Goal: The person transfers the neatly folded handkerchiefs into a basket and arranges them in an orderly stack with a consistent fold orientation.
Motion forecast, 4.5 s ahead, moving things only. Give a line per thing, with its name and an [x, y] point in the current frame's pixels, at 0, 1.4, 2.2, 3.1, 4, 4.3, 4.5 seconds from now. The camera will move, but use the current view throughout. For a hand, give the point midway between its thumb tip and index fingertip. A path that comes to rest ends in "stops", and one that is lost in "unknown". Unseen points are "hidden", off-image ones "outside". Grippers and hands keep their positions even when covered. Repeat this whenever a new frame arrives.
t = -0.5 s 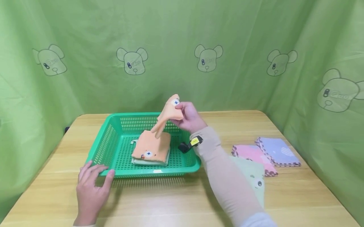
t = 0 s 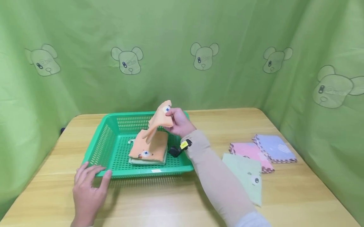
orange folded handkerchief with bear face: [160, 119] [146, 142] [149, 143] stops
right hand: [172, 112] [163, 137] [175, 133] [175, 132] [171, 132] [167, 124] [168, 119]

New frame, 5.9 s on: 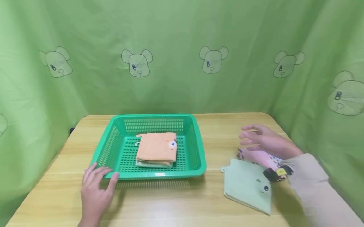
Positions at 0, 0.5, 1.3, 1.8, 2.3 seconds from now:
right hand: [251, 131] [274, 164] [266, 180] [263, 170] [264, 166]

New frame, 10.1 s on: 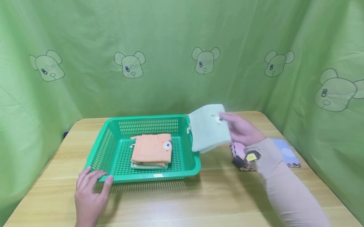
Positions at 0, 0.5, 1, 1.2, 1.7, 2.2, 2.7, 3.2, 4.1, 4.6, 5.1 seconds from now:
light green folded handkerchief with bear face: [209, 128] [205, 127] [201, 126] [199, 125] [194, 124] [190, 125] [185, 126] [180, 126] [172, 127] [168, 126] [163, 125]
right hand: [223, 113] [219, 113] [214, 111] [212, 110] [208, 110] [204, 110] [199, 111] [195, 111] [187, 112] [183, 111] [180, 110]

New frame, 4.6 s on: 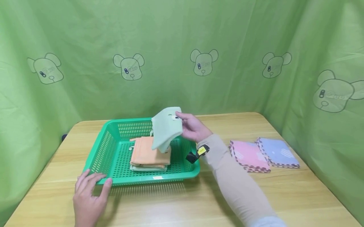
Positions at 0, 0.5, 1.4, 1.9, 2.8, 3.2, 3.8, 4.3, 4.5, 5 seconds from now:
light green folded handkerchief with bear face: [167, 128] [162, 126] [155, 132] [147, 134] [146, 143] [147, 144] stops
right hand: [182, 113] [178, 112] [170, 119] [162, 124] [165, 135] [173, 137] [172, 134] [172, 132] [174, 133] [175, 131]

